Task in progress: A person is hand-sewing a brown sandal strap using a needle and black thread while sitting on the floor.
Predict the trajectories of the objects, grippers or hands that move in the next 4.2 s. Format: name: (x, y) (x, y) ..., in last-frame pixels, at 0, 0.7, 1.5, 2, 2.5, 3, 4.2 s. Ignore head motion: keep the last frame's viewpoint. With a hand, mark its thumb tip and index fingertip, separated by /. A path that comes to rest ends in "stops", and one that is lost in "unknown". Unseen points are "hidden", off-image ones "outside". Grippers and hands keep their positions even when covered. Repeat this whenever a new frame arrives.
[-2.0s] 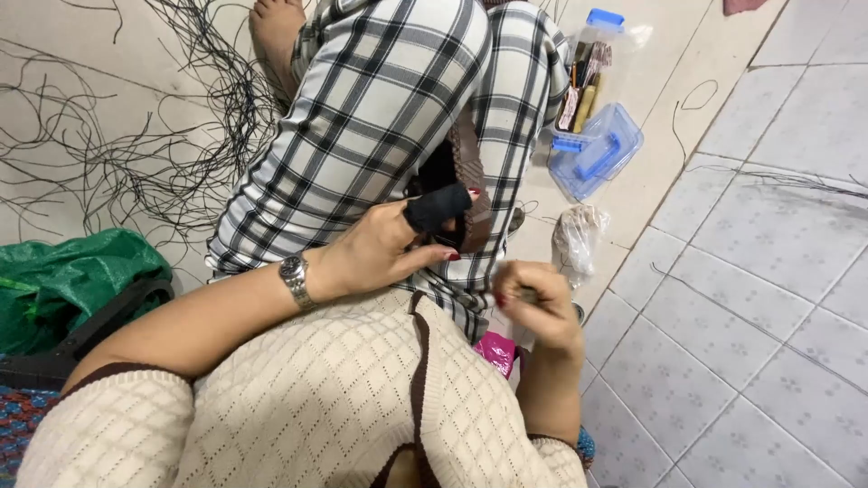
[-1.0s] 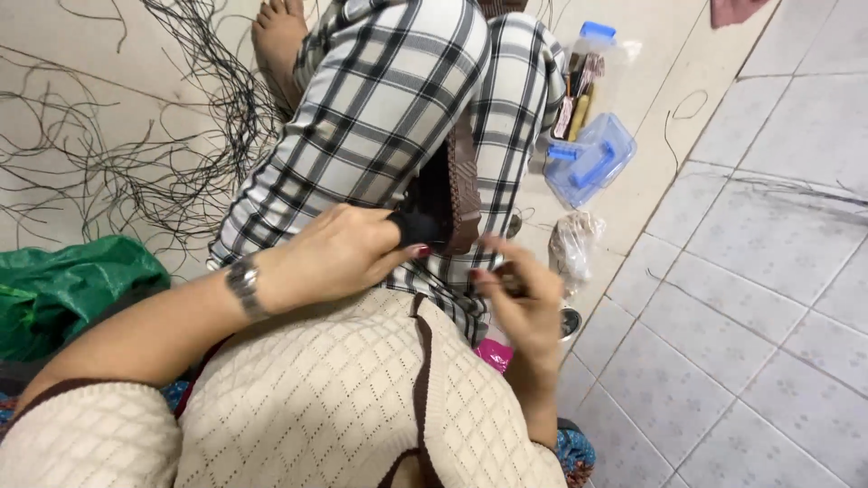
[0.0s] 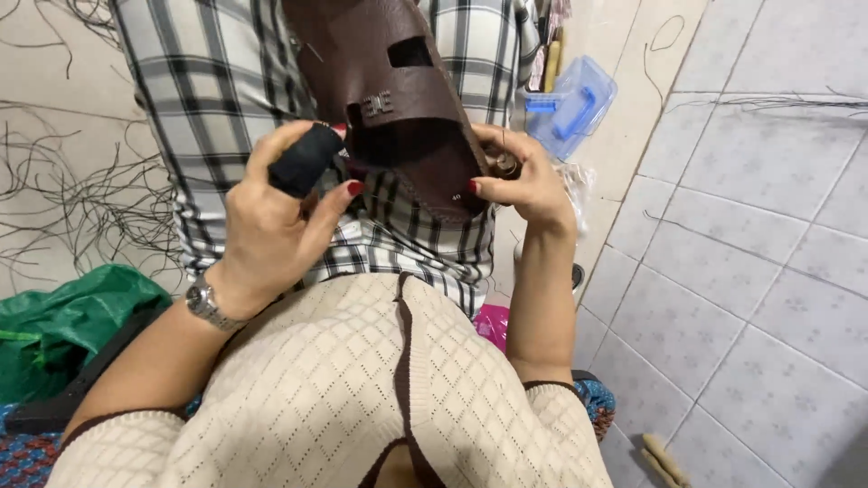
brown leather sandal: (387, 98) (397, 86) (407, 113) (407, 97) (406, 95) (407, 107) (407, 119)
wooden-handled stitching awl: (503, 163) (458, 190) (476, 237) (467, 230) (466, 225) (456, 222) (492, 271)
black sewing thread: hidden hidden (395, 225) (403, 219) (411, 214) (419, 209) (430, 250)
left hand: (348, 178)/(340, 142) (404, 209)/(395, 193) (364, 214)/(342, 91) (416, 189)/(417, 165) (418, 194)/(415, 172) (388, 230)/(374, 219) (410, 229)/(418, 187)
right hand: (464, 188)/(461, 132) (411, 201)/(421, 158) (464, 241)/(438, 213) (463, 241)/(433, 210) (467, 239)/(441, 215) (455, 229)/(451, 211) (449, 274)/(454, 272)

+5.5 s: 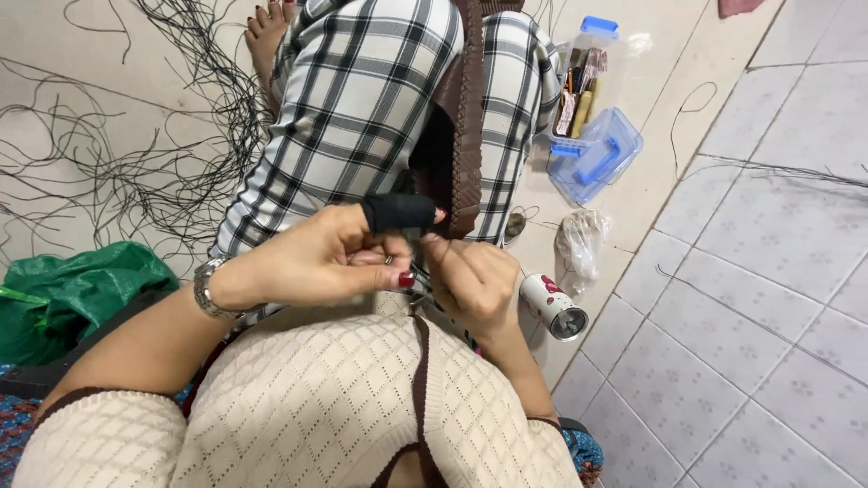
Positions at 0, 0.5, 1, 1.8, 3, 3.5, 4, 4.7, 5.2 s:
brown leather sandal: (457, 133) (457, 133) (457, 133) (457, 133) (457, 114) (451, 126) (452, 135) (454, 138) (461, 145)
wooden-handled stitching awl: (437, 249) (708, 304) (489, 264) (500, 257) (478, 229) (474, 242) (543, 314) (511, 293) (534, 287)
black sewing thread: (412, 249) (352, 168) (445, 240) (327, 184) (442, 205) (450, 230) (476, 257) (465, 262) (482, 267)
left hand: (395, 272)/(421, 249) (250, 126)/(233, 96) (423, 217)/(391, 228) (140, 58)/(123, 53) (442, 193)/(436, 182) (415, 260)/(424, 263) (420, 255)/(437, 232) (439, 243)/(448, 194) (432, 246)/(441, 229)
right hand: (443, 246)/(431, 239) (692, 303)/(729, 277) (459, 243)/(460, 254) (490, 264)/(475, 231) (474, 239)/(456, 212) (473, 248)/(469, 235) (529, 325)/(496, 280) (470, 291)/(481, 283) (503, 289)/(501, 293)

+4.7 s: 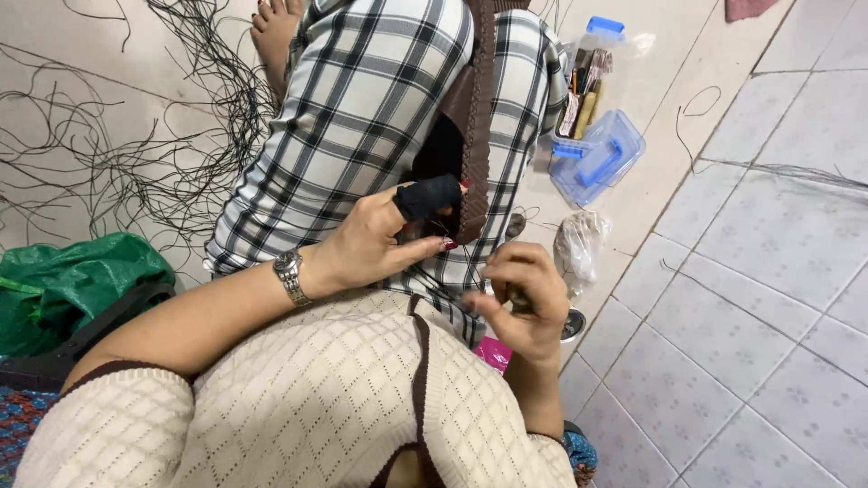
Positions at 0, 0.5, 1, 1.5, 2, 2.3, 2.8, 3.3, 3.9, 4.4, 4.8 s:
brown leather sandal: (464, 136) (470, 143) (467, 132) (467, 132) (467, 132) (467, 132) (467, 132) (468, 118) (472, 127) (472, 127) (469, 145)
wooden-handled stitching awl: (515, 296) (537, 290) (635, 327) (499, 272) (491, 258) (442, 304) (504, 254) (502, 252) (480, 251) (473, 246) (540, 314)
black sewing thread: (469, 263) (485, 268) (525, 265) (453, 271) (451, 227) (437, 260) (365, 194) (400, 209) (446, 229) (448, 238) (482, 264)
left hand: (444, 243)/(455, 193) (435, 245)/(445, 228) (313, 156)/(278, 178) (412, 299)/(404, 303) (444, 207)/(398, 219) (432, 248)/(402, 241) (260, 95)/(193, 47) (456, 229)/(433, 210) (433, 241)/(417, 223) (418, 253)/(423, 238) (424, 259)/(445, 233)
right hand: (474, 292)/(485, 285) (506, 290)/(504, 295) (625, 283)/(645, 301) (468, 256)/(477, 245) (462, 234)/(460, 246) (432, 319)/(423, 293) (492, 261)/(471, 226) (501, 262)/(471, 224) (477, 260)/(457, 236) (483, 254)/(473, 238) (541, 329)/(519, 286)

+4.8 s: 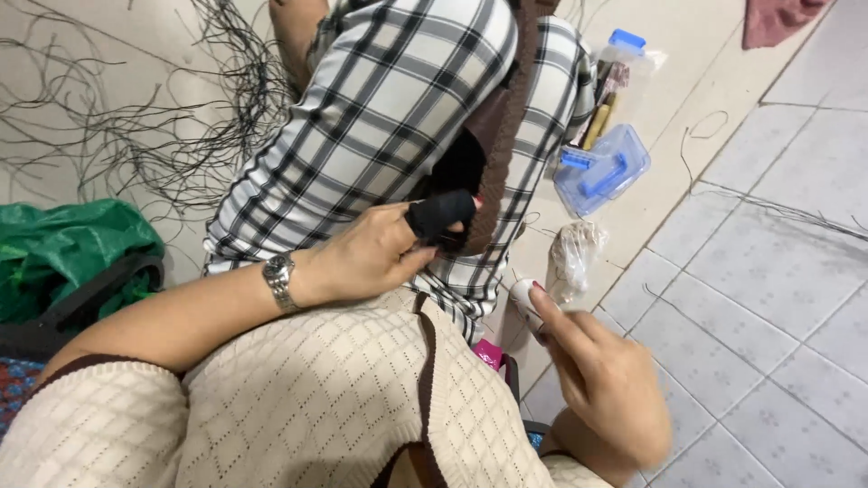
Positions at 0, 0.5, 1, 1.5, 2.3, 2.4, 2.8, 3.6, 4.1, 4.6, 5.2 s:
brown leather sandal: (491, 146) (490, 138) (469, 119) (445, 160) (412, 146) (410, 143) (403, 142) (406, 152) (406, 152) (406, 152) (416, 165)
wooden-handled stitching awl: (549, 323) (525, 301) (623, 279) (470, 275) (414, 233) (410, 228) (394, 220) (426, 233) (418, 234) (392, 241) (463, 291)
black sewing thread: (494, 268) (477, 271) (533, 256) hidden hidden hidden hidden (383, 234) (352, 220) (371, 241) (413, 256)
left hand: (435, 259)/(458, 234) (454, 248)/(464, 208) (456, 258)/(426, 200) (415, 253)/(380, 234) (387, 241)/(358, 228) (383, 236)/(356, 227) (378, 226)/(354, 223) (352, 247)/(345, 233) (316, 233)/(338, 212) (373, 250)/(334, 227) (360, 227)/(330, 184)
right hand: (549, 337)/(530, 293) (480, 297)/(485, 294) (604, 272)/(613, 277) (467, 272)/(456, 234) (421, 237)/(385, 218) (416, 227)/(383, 215) (399, 221)/(377, 203) (403, 225)/(400, 206) (415, 232)/(402, 214) (395, 242)/(385, 222) (458, 293)/(440, 259)

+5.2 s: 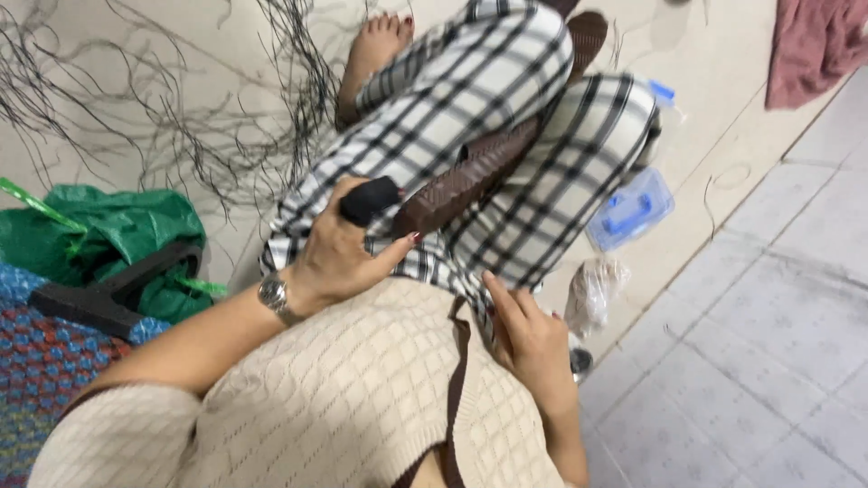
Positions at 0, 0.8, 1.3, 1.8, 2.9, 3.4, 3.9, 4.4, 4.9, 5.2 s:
brown leather sandal: (472, 179) (477, 175) (501, 171) (489, 177) (477, 161) stops
wooden-handled stitching awl: (499, 304) (511, 292) (644, 323) (632, 321) (472, 245) (454, 228) (446, 224) (457, 253) (437, 232) (465, 233)
black sewing thread: (454, 264) (465, 273) (584, 276) (365, 178) hidden hidden hidden hidden hidden (414, 223)
left hand: (410, 231)/(391, 186) (441, 247)/(431, 202) (477, 252)/(489, 198) (252, 147)/(239, 120) (433, 241)/(406, 237) (434, 237)/(407, 231) (430, 236)/(405, 229) (429, 235)/(407, 230) (421, 239)/(398, 226) (399, 229)/(394, 204)
right hand: (492, 305)/(481, 269) (482, 293)/(496, 268) (700, 325)/(725, 311) (637, 320)/(670, 293) (473, 250)/(450, 220) (460, 226)/(449, 200) (451, 217)/(438, 178) (462, 237)/(446, 226) (444, 217)/(431, 177) (452, 227)/(466, 182)

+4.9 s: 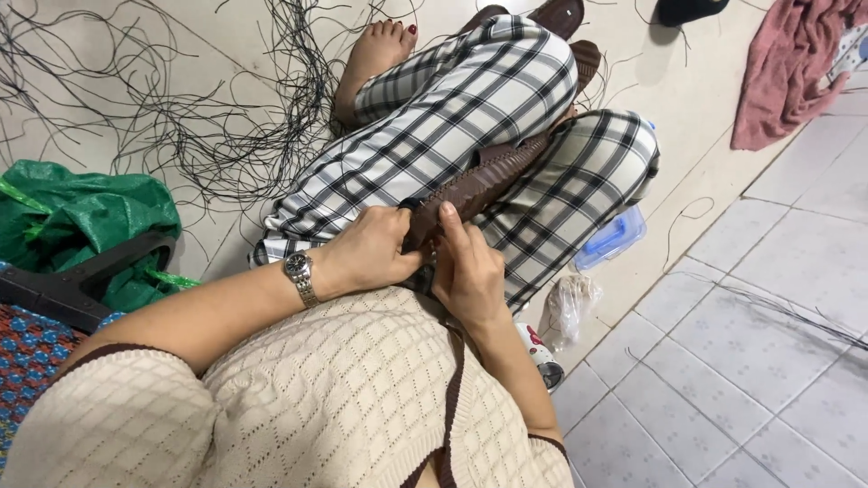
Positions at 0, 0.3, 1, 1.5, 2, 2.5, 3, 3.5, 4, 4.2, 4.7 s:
brown leather sandal: (481, 182) (484, 186) (484, 186) (480, 202) (492, 199) (488, 198) (554, 250) (522, 273) (601, 225) (540, 209) (549, 223)
wooden-handled stitching awl: (442, 252) (468, 256) (447, 256) (496, 316) (482, 301) (699, 443) (592, 305) (586, 300) (675, 265) (587, 227) (618, 283)
black sewing thread: hidden (420, 241) (431, 255) (456, 270) (453, 274) (544, 337) (593, 300) (651, 256) (470, 203) (391, 164) (513, 221)
left hand: (422, 256)/(401, 241) (406, 246)/(402, 220) (411, 249)/(404, 236) (413, 235)/(404, 208) (432, 249)/(418, 218) (434, 244)/(453, 208) (438, 303)/(465, 282) (634, 253)/(616, 239) (396, 159)/(433, 67) (228, 90)/(242, 81) (444, 163)/(440, 122)
right hand: (449, 238)/(443, 200) (455, 248)/(475, 207) (449, 252)/(449, 235) (492, 316)/(475, 282) (466, 295)/(470, 269) (774, 466)/(801, 455) (617, 287)/(626, 258) (644, 269)/(637, 250) (657, 240)/(721, 207) (584, 213)/(627, 178) (593, 271)/(632, 229)

